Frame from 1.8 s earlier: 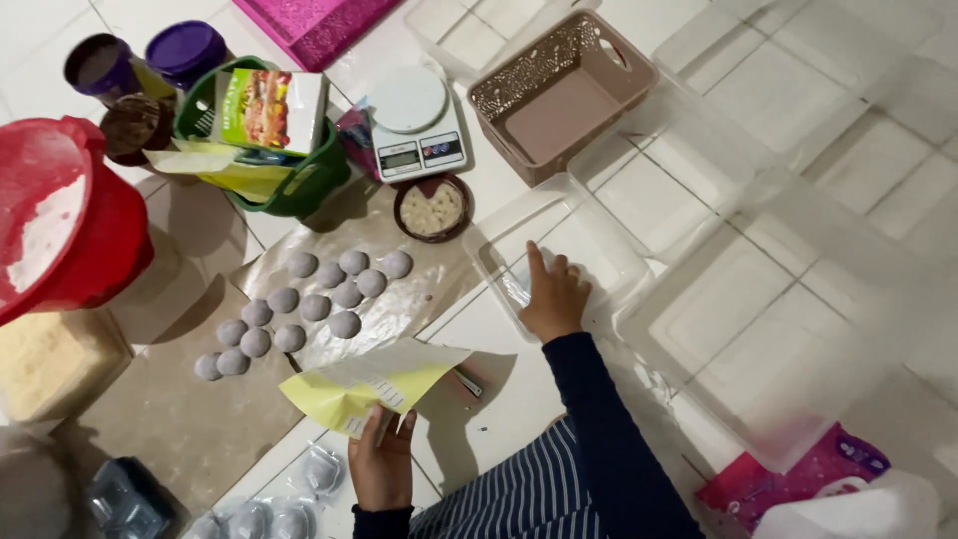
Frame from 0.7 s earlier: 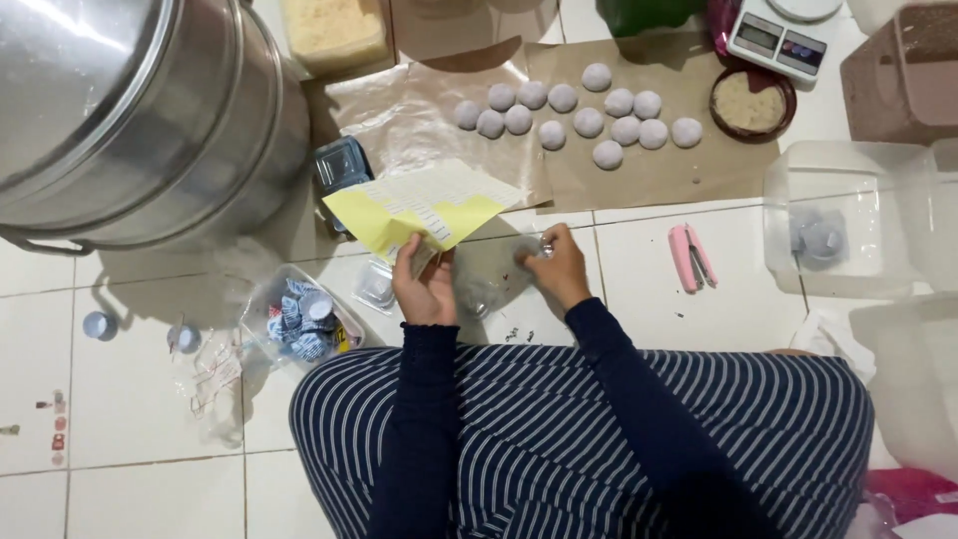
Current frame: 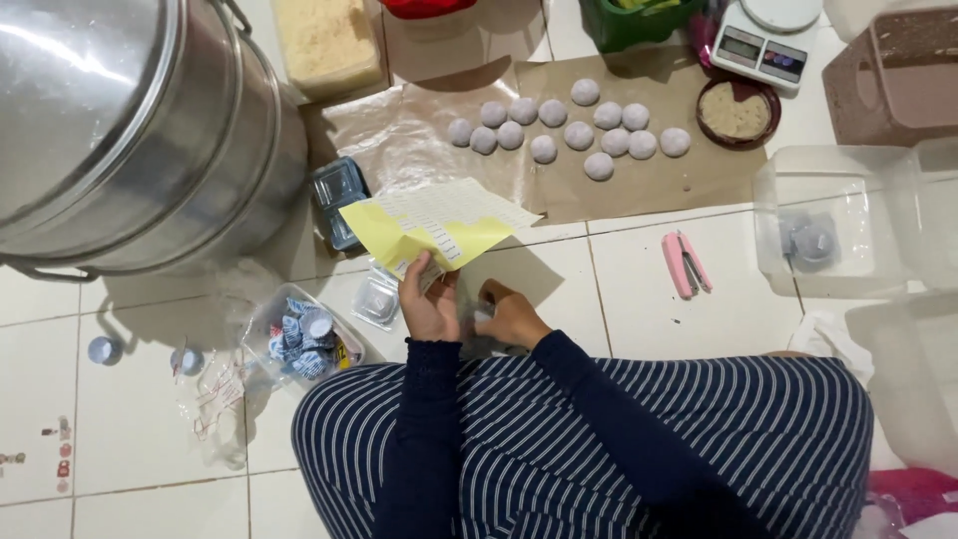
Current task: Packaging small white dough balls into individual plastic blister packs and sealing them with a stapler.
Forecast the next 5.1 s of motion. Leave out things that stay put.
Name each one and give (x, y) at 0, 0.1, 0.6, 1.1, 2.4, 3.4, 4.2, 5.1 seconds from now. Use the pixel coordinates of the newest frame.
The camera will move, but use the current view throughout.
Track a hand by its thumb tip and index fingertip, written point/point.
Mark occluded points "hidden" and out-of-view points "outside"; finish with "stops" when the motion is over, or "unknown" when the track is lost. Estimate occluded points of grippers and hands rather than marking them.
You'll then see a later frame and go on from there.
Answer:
yellow sticker label sheet: (434, 226) (434, 233) (369, 235) (395, 232) (687, 218) (353, 198) (342, 202) (677, 222)
blister pack with dough ball: (482, 311) (487, 306) (458, 275) (446, 274) (803, 192) (820, 186) stops
blister pack with dough ball: (475, 313) (475, 313) (475, 313) (475, 313) hidden (473, 337) hidden (848, 213)
left hand: (429, 249)/(421, 244) (433, 252)/(425, 244) (371, 262)/(360, 250) (397, 252)/(389, 246) (670, 233)/(650, 207) (322, 248)/(319, 221) (303, 255)/(302, 231) (650, 246)/(633, 213)
right hand: (467, 330)/(482, 302) (473, 326)/(485, 292) (448, 276)/(460, 253) (431, 293)/(455, 260) (816, 187)/(818, 191) (477, 352)/(460, 316) (374, 277)/(396, 228) (850, 208)/(872, 214)

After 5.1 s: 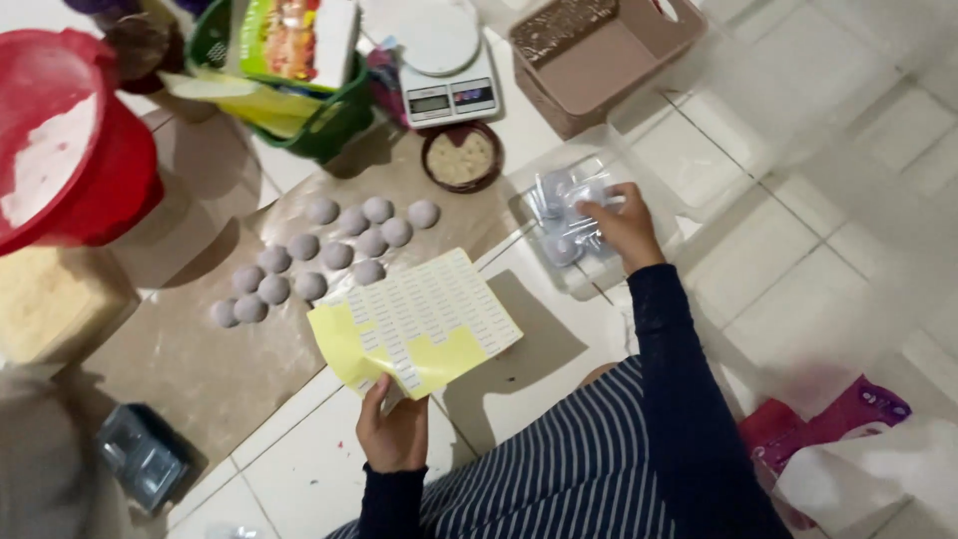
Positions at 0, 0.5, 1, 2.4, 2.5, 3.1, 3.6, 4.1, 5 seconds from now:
yellow sticker label sheet: (415, 325) (396, 338) (57, 504) outside outside (200, 436) (406, 354) (455, 318) (148, 427)
blister pack with dough ball: (588, 204) (582, 213) (558, 239) stops
blister pack with dough ball: (232, 532) (232, 532) hidden (270, 508) (270, 506) (452, 279) (580, 205) (582, 208) (567, 221)
left hand: (388, 375)/(373, 337) (373, 381)/(353, 342) outside/(57, 506) outside outside (190, 484)/(197, 441) (371, 397)/(362, 357) (409, 355)/(422, 323) (172, 463)/(166, 464)
right hand: (580, 205)/(605, 197) (586, 198)/(606, 178) (315, 446)/(309, 423) (289, 473)/(297, 460) (285, 476)/(297, 462) (488, 256)/(488, 258) (606, 214)/(604, 214) (559, 215)/(557, 232) (238, 471)/(247, 454)

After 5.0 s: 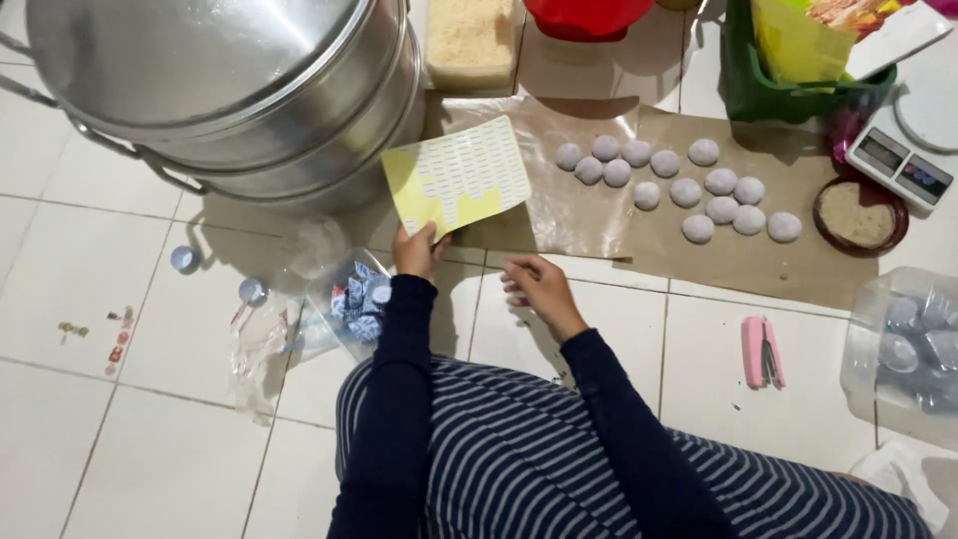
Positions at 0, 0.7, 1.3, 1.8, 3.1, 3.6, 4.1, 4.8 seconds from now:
yellow sticker label sheet: (457, 180) (484, 130) stops
stack of empty blister packs: hidden (440, 196) (466, 220) (453, 313) (450, 286) (476, 278) (530, 298) (484, 279)
empty clear blister pack: hidden hidden hidden hidden (531, 346) hidden hidden (565, 299)
left hand: (434, 216)/(419, 212) (437, 216)/(414, 222) (447, 204)/(462, 218) (427, 305)/(473, 313) (436, 271)/(466, 276) (459, 276)/(497, 269) (505, 303)/(558, 289) (456, 284)/(519, 265)
right hand: (507, 268)/(508, 262) (482, 140)/(491, 153) (475, 241)/(478, 232) (458, 369)/(456, 363) (525, 276)/(529, 276) (619, 331)/(623, 325) (878, 501)/(861, 488) (812, 413)/(807, 419)

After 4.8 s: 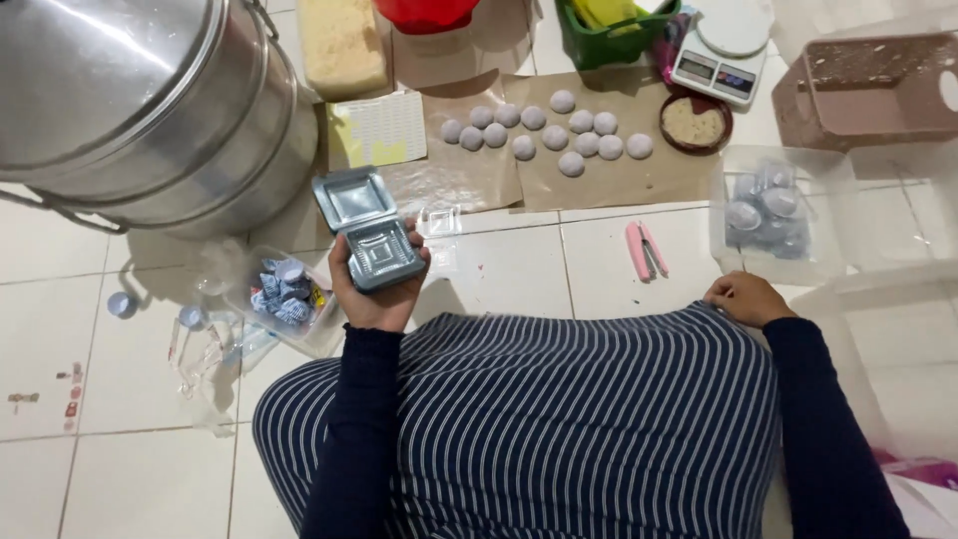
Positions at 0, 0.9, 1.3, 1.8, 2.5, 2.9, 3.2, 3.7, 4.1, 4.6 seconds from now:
stack of empty blister packs: (367, 229) (438, 245) (446, 242) (448, 240) (430, 237) (455, 241) (459, 239) (454, 236) (457, 239) (440, 238)
empty clear blister pack: hidden hidden hidden hidden hidden hidden hidden hidden (458, 230) (485, 228)
left hand: (343, 237)/(398, 214) (428, 244)/(449, 239) (440, 238)/(462, 239) (433, 232)/(454, 238) (418, 226)/(441, 231) (443, 233)/(466, 239) (446, 237)/(470, 242) (446, 234)/(471, 243) (443, 227)/(468, 239) (426, 227)/(451, 232)
right hand: (707, 298)/(707, 305) (437, 300)/(435, 285) (451, 281)/(446, 278) (462, 252)/(467, 253) (453, 283)/(453, 251) (449, 290)/(448, 277) (450, 296)/(451, 277) (452, 276)/(454, 273) (461, 263)/(466, 260) (492, 229)/(498, 227)

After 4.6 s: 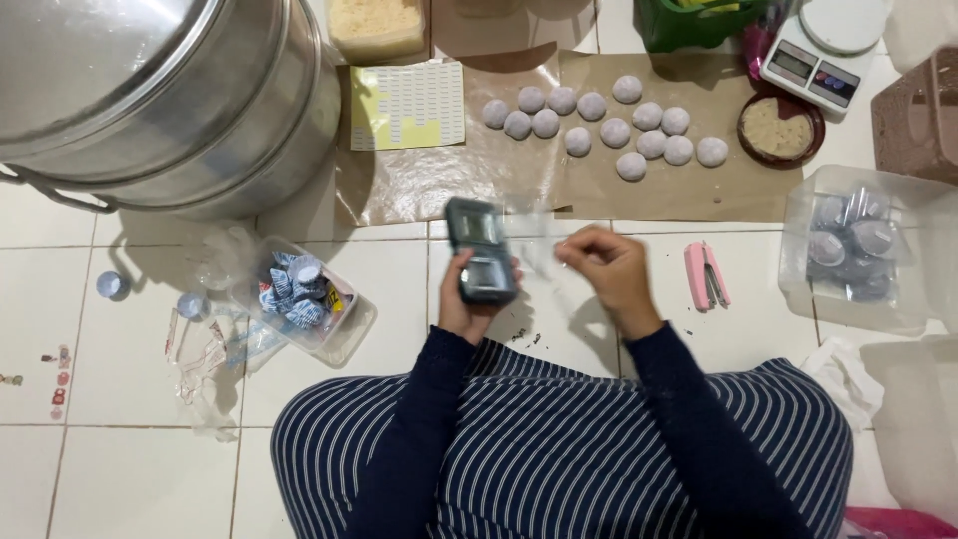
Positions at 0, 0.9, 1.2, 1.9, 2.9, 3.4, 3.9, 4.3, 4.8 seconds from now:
stack of empty blister packs: (481, 250) (523, 266) (491, 252) (486, 249) (597, 285) (575, 288) (453, 269) (448, 253) (378, 232)
pink stapler: (705, 275) (705, 275) (705, 275) (700, 263) (768, 324) stops
empty clear blister pack: (542, 255) hidden hidden (573, 256) stops
empty clear blister pack: hidden hidden (564, 249) (624, 260) stops
empty clear blister pack: hidden hidden hidden hidden hidden (602, 293) (672, 260) stops
left hand: (468, 240)/(492, 241) (508, 259)/(529, 270) (475, 239)/(503, 246) (471, 241)/(499, 245) (580, 273)/(605, 288) (559, 276)/(585, 285) (441, 260)/(467, 256) (419, 244)/(454, 241) (356, 230)/(393, 225)
right hand: (550, 254)/(556, 252) (504, 317)/(506, 314) (573, 251)/(576, 242) (684, 281)/(720, 253) (583, 343)/(583, 329) (608, 313)/(610, 300) (660, 281)/(658, 268) (444, 321)/(442, 301) (400, 255)/(401, 246)

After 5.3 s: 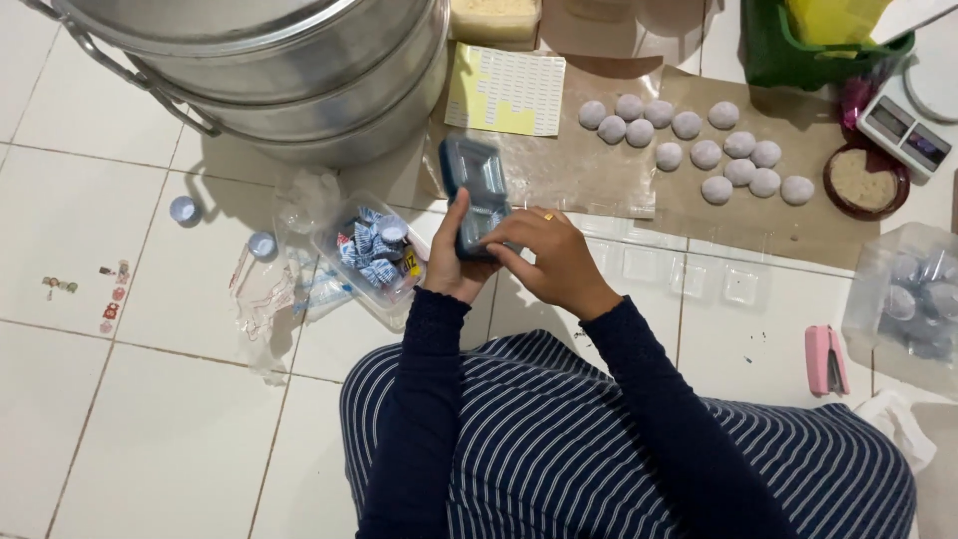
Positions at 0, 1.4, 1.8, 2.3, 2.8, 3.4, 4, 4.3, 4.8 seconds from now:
stack of empty blister packs: (476, 195) (414, 193) (589, 225) (589, 250) (588, 248) (430, 175) stops
empty clear blister pack: (485, 198) (481, 246) stops
empty clear blister pack: hidden hidden (642, 295) (766, 311) (777, 314) stops
stack of blue paper cups: (392, 231) (392, 231) (392, 231) (392, 231) (392, 231) (382, 228) (555, 267) (602, 333) (606, 333)
left hand: (462, 188)/(495, 198) (433, 207)/(441, 188) (609, 252)/(602, 229) (597, 267)/(593, 251) (586, 271)/(573, 248) (375, 222)/(362, 225) (547, 258)/(550, 250) (598, 323)/(597, 311) (594, 337)/(592, 327)
right hand: (487, 246)/(484, 243) (502, 242)/(506, 232) (656, 255)/(661, 250) (793, 324)/(799, 321) (602, 283)/(603, 261) (440, 195)/(458, 189) (595, 278)/(591, 271) (636, 319)/(636, 313) (619, 335)/(612, 331)

